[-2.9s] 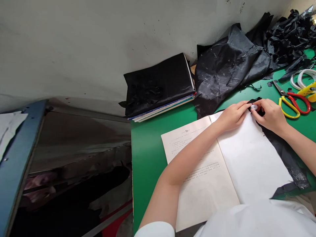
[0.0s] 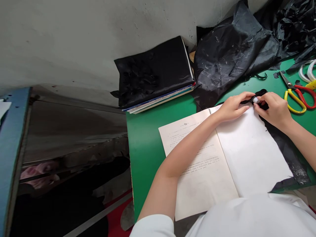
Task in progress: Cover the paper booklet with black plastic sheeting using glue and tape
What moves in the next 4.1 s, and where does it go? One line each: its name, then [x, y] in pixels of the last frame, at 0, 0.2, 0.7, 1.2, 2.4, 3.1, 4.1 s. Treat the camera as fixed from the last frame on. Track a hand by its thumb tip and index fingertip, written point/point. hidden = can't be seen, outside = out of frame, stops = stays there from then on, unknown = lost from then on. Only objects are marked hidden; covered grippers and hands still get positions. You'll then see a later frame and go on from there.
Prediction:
left hand: [248, 107]/[255, 97] [249, 109]/[255, 97] [251, 111]/[254, 97] [252, 111]/[253, 98] stops

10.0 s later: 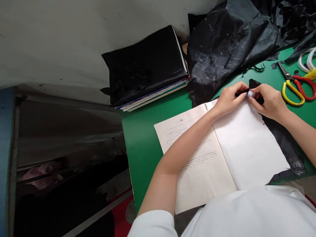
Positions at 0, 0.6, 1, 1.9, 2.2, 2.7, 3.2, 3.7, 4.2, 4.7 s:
small white glue applicator: [250, 94] [252, 93] [254, 91] [252, 93] [253, 93] [255, 94] [255, 93] stops
left hand: [246, 94]/[248, 93] [246, 92]/[246, 95] [246, 94]/[247, 96] [252, 85]/[242, 92] [252, 85]/[243, 93] [251, 84]/[245, 93] [255, 82]/[243, 93] [255, 85]/[247, 95] stops
right hand: [249, 98]/[249, 95] [251, 97]/[250, 93] [253, 95]/[251, 90] [252, 96]/[254, 96] [252, 97]/[256, 97] [254, 99]/[260, 97] [255, 96]/[260, 95] [255, 94]/[259, 92] [255, 93]/[259, 91] [253, 94]/[257, 92]

